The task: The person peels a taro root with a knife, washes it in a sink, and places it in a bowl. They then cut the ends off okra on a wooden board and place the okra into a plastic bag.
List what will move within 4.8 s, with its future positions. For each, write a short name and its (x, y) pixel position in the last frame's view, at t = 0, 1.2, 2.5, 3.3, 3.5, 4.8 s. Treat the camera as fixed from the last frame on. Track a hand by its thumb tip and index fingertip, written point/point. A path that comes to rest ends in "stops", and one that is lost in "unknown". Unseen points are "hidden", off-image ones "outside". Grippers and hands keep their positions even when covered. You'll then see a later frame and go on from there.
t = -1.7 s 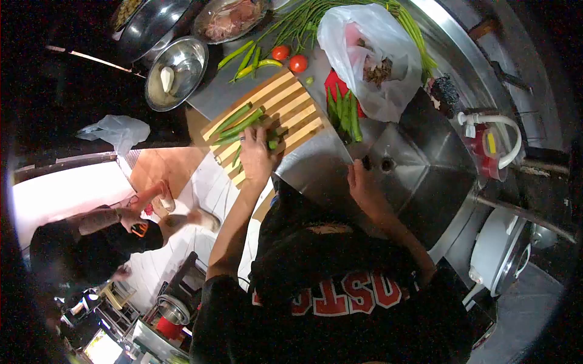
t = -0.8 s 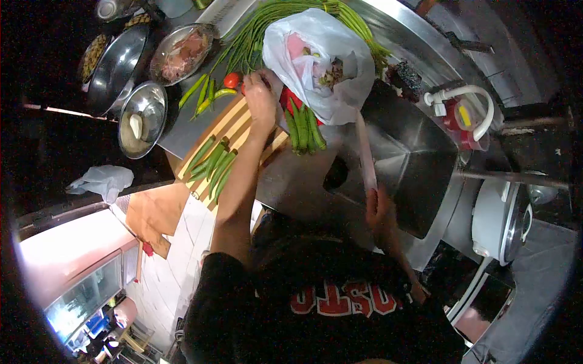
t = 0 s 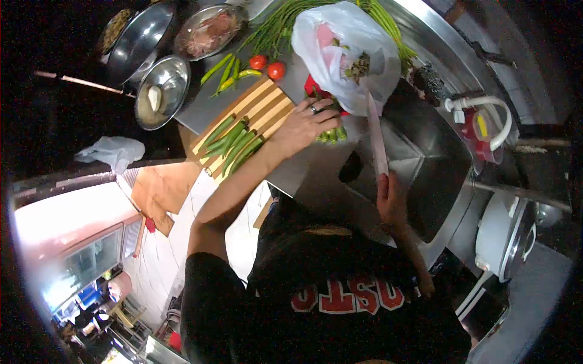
kitchen knife: (377, 141) (304, 142) (377, 129) (317, 150) (311, 149) (371, 128)
bunch of green okra: (322, 127) (258, 148) (239, 157) stops
bunch of green okra: (332, 133) (332, 133) (322, 123) (270, 142) (268, 143) hidden
cut okra ends: hidden hidden hidden hidden (285, 131) (335, 72)
left hand: (323, 128)/(336, 123) (276, 144)/(272, 134) (310, 125)/(324, 122) (282, 137)/(276, 122) (282, 137)/(276, 124) (339, 81)/(322, 69)
right hand: (379, 177)/(381, 171) (323, 167)/(328, 163) (384, 162)/(386, 163) (337, 174)/(343, 174) (329, 176)/(334, 174) (377, 165)/(379, 161)

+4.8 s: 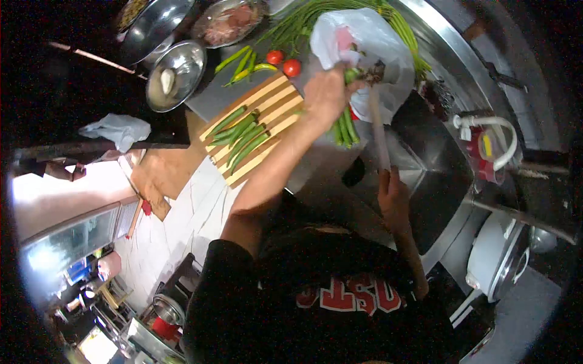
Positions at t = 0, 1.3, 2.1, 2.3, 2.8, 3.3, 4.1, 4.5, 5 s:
kitchen knife: (380, 135) (380, 141) (326, 149) (328, 146) (317, 141) (372, 140) (397, 135) (376, 127) (322, 140)
bunch of green okra: (339, 130) (334, 123) (282, 139) (282, 140) (228, 106) stops
bunch of green okra: (350, 126) (350, 126) (350, 126) (350, 126) (350, 126) (350, 126) (348, 122) (322, 145) (280, 132)
left hand: (355, 85)/(339, 71) (331, 136)/(342, 133) (288, 139)/(290, 126) (288, 139)/(290, 126) (233, 112)/(234, 100) (307, 112)/(310, 105) (355, 138)/(359, 130) (332, 142)/(329, 129) (294, 132)/(281, 117)
right hand: (382, 172)/(385, 168) (383, 176)/(386, 173) (341, 176)/(345, 169) (343, 173)/(346, 165) (337, 164)/(343, 165) (377, 171)/(380, 168) (396, 172)/(400, 169) (380, 161)/(385, 161) (340, 160)/(346, 162)

